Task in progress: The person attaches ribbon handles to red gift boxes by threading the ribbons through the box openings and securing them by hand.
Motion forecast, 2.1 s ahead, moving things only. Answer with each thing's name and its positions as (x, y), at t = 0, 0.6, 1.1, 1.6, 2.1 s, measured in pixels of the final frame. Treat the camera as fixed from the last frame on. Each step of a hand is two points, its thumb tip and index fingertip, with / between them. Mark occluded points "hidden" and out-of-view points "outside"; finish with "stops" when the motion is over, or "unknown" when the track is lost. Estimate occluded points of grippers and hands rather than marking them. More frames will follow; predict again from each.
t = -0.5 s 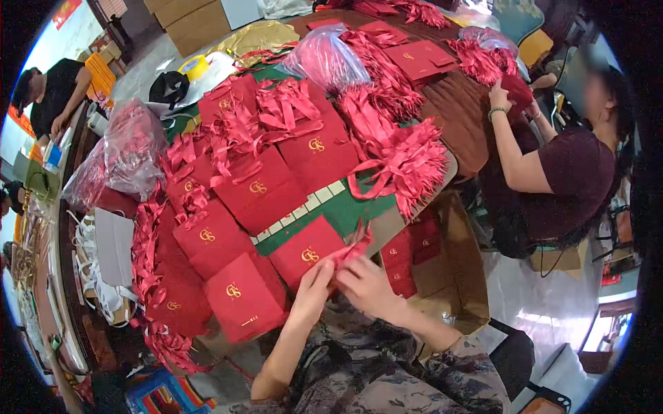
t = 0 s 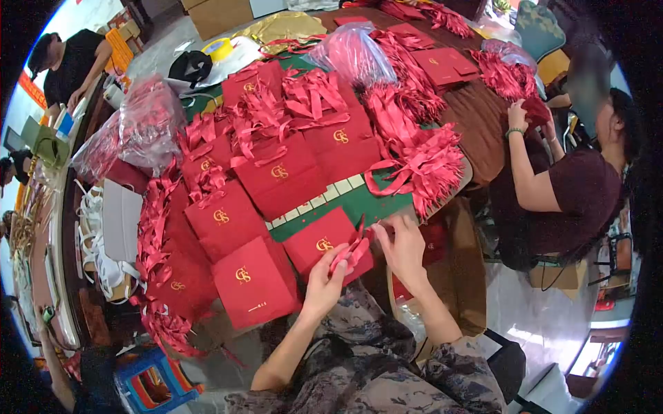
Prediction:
red ribbon handle: (352, 252) (402, 231) (401, 190) (357, 199) (340, 230)
left hand: (344, 260)/(346, 245) (324, 245)/(304, 222) (329, 250)/(310, 224) (331, 249)/(310, 223) (327, 254)/(303, 227)
right hand: (378, 228)/(388, 228) (389, 227)/(391, 219) (410, 150)/(412, 139) (364, 182)/(367, 175) (350, 256)/(352, 245)

